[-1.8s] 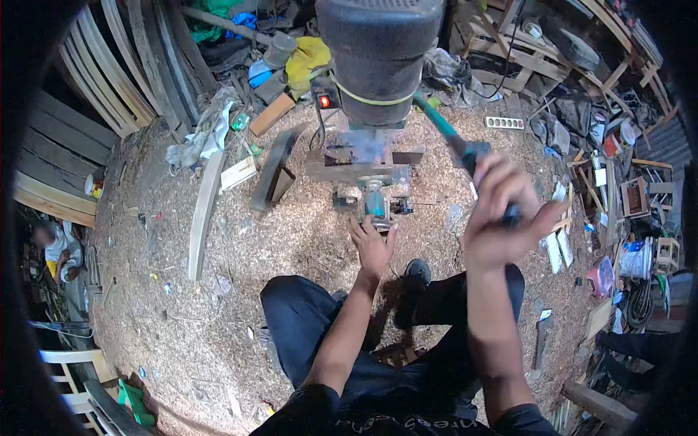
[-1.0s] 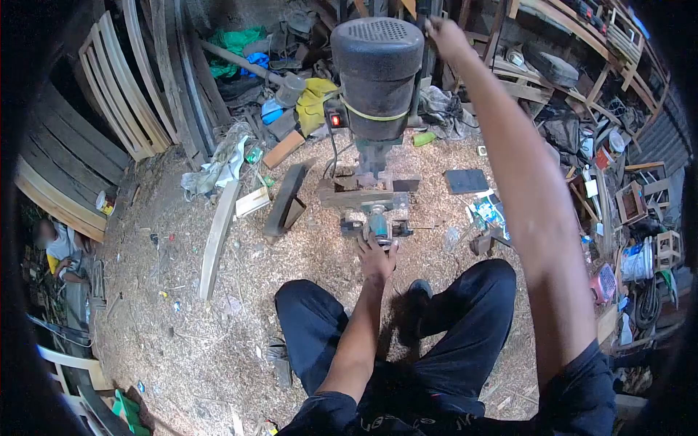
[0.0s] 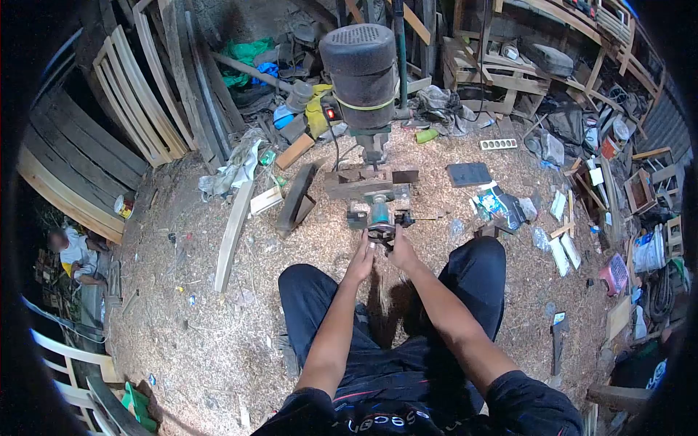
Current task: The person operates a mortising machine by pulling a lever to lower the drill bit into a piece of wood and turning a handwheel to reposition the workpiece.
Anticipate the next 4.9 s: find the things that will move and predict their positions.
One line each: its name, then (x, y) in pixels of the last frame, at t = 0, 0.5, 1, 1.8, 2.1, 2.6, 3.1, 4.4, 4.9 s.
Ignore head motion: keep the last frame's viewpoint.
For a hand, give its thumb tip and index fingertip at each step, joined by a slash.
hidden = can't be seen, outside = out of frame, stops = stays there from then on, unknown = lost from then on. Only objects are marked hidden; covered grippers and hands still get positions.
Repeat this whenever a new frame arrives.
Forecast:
long green lever with black grip: (401, 49) (401, 49) (401, 49) (401, 49) (401, 49) (401, 49) (401, 49) (400, 26) (403, 113)
short lever with black ball knob: (387, 246) (389, 244) (383, 243) (378, 247) (377, 247) (374, 247) (368, 244) stops
left hand: (372, 244)/(365, 229) (375, 246)/(364, 230) (368, 242)/(363, 231) (385, 252)/(356, 225) (385, 254)/(358, 228) (377, 251)/(357, 227) (367, 252)/(356, 226) (378, 45)/(363, 36) (378, 60)/(367, 54)
right hand: (387, 252)/(397, 224) (390, 247)/(397, 228) (382, 249)/(388, 245) (396, 234)/(396, 222) (393, 237)/(395, 225) (390, 238)/(395, 224) (389, 238)/(394, 225) outside (471, 119)/(435, 145)

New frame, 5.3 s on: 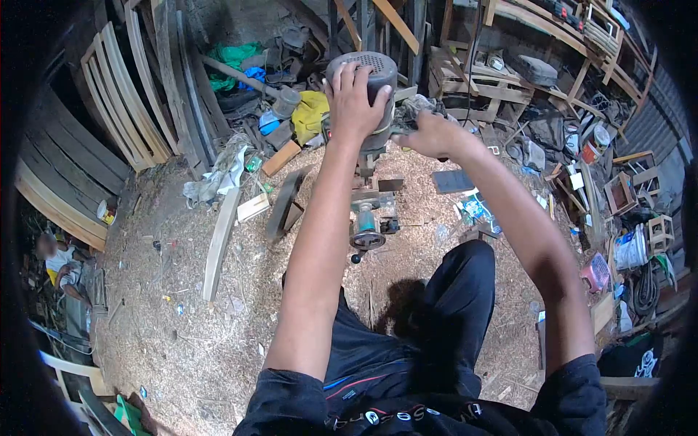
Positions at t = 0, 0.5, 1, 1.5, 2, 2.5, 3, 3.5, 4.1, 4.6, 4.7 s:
long green lever with black grip: (417, 129) (417, 146) (411, 146) (410, 150) (415, 130) (403, 62) (399, 48) (397, 81) stops
left hand: (387, 86)/(369, 69) (390, 89)/(369, 72) (391, 93)/(371, 76) (391, 94)/(372, 78) (389, 87)/(369, 70) (389, 77)/(368, 60) (388, 73)/(368, 56) (369, 103)/(355, 75) (358, 262)/(348, 233) (361, 257)/(352, 231) (360, 256)/(353, 233)
right hand: (390, 135)/(412, 143) (435, 138)/(435, 172) (441, 169)/(437, 196) (447, 187)/(435, 209) (455, 118)/(437, 150) (400, 32)/(412, 22) (393, 24)/(401, 30) (392, 228)/(407, 212) (376, 249)/(384, 232) stops

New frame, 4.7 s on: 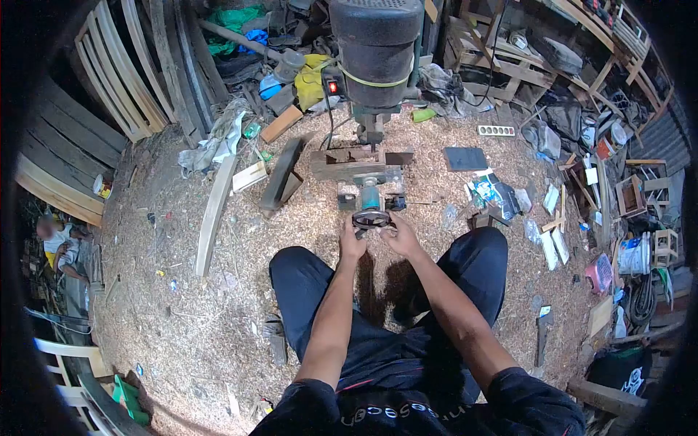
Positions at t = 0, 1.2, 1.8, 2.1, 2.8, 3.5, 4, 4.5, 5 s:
long green lever with black grip: (418, 41) (418, 41) (418, 41) (418, 41) (423, 11) (443, 51) (448, 106) (441, 112) (433, 125)
dark gray mortiser motor head: (375, 52) (375, 52) (375, 52) (375, 52) (375, 52) (388, 55) (383, 63) (382, 66) (401, 74)
left hand: (362, 236)/(355, 210) (352, 236)/(352, 208) (348, 233)/(346, 209) (345, 202)/(340, 179) outside (381, 11)/(380, 5) (377, 16)/(378, 12) (380, 23)/(378, 14) (382, 20)/(379, 17)
right hand: (379, 231)/(389, 211) (377, 231)/(384, 211) (379, 221)/(387, 205) (394, 194)/(402, 175) outside (475, 3)/(451, 10) (475, 86)/(458, 122) (430, 129)/(440, 138) (441, 150)/(447, 157)

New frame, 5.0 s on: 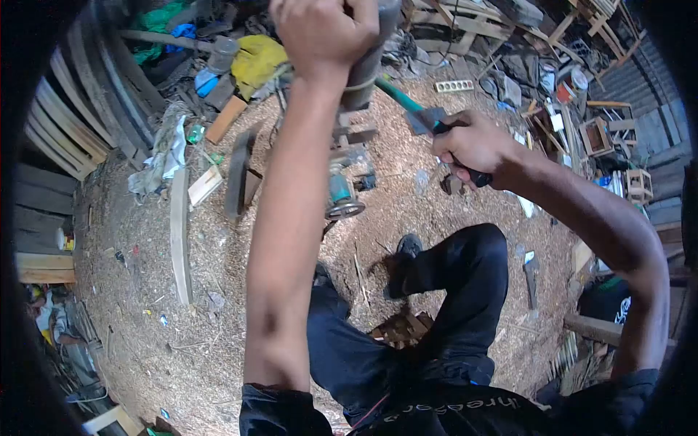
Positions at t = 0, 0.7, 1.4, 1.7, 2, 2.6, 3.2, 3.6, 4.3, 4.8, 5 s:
long green lever with black grip: (428, 120) (455, 120) (415, 128) (416, 134) (414, 135) (428, 123) outside outside (388, 10) stops
dark gray mortiser motor head: (358, 46) (350, 40) (351, 66) (354, 48) (359, 56) (349, 38) (371, 11) (335, 25) (331, 22) stops
left hand: outside outside outside (360, 1)/(359, 2) outside/(359, 2) outside outside outside (296, 50)/(268, 26) (328, 234)/(316, 226) (329, 236)/(319, 228)
right hand: (437, 148)/(446, 155) (456, 151)/(457, 183) (492, 215)/(455, 228) (489, 232)/(452, 238) (485, 223)/(450, 236) (473, 202)/(456, 217) outside outside (405, 45)/(408, 46) (352, 223)/(353, 191) (345, 222)/(348, 193)

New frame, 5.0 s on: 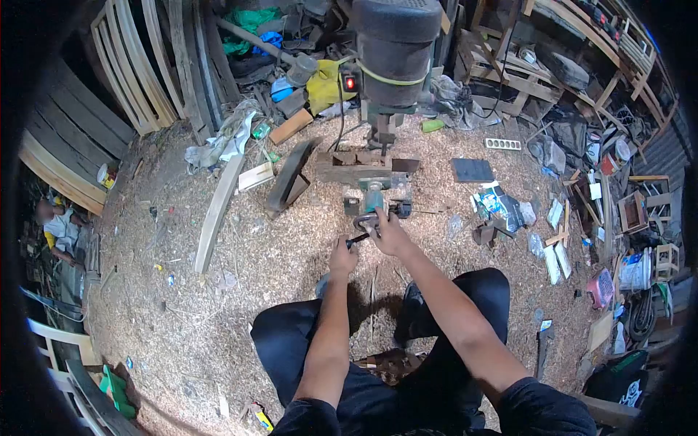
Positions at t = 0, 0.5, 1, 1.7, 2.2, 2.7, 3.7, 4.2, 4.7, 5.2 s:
long green lever with black grip: (433, 49) (433, 49) (433, 49) (433, 49) (438, 10) (462, 59) (447, 145) (446, 152) (448, 144) (470, 9)
short lever with black ball knob: (356, 240) (364, 239) (371, 244) (362, 240) stops
dark gray mortiser motor head: (395, 52) (395, 52) (395, 52) (395, 52) (395, 52) (402, 58) (393, 67) (397, 69) (396, 64) (405, 40)
left hand: (354, 244)/(347, 236) (360, 241)/(353, 243) (367, 243)/(362, 245) outside outside (401, 3)/(394, 8) (403, 98)/(392, 34) (408, 97)/(395, 34) (404, 95)/(392, 31) (411, 25)/outside
right hand: (371, 231)/(382, 206) (373, 218)/(385, 209) (375, 217)/(384, 210) outside outside (493, 17)/(467, 26) (450, 175)/(456, 181) (448, 185)/(450, 191) (449, 164)/(457, 171) outside

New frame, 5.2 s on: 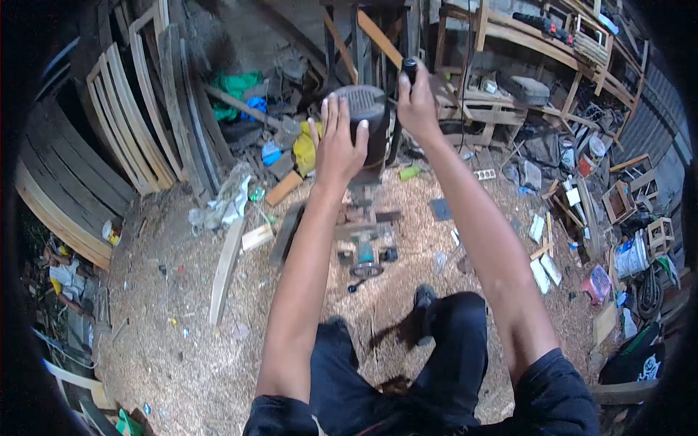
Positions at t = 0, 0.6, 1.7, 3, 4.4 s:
long green lever with black grip: (401, 109) (389, 80) (391, 106) (391, 106) (408, 159)
left hand: (363, 124)/(341, 97) (338, 93)/(330, 78) (358, 282)/(355, 282) (330, 191)/(323, 184) (352, 114)/(351, 105)
right hand: (401, 75)/(413, 60) (382, 70)/(387, 74) (378, 275)/(378, 261) (387, 191)/(394, 180) (427, 138)/(414, 151)

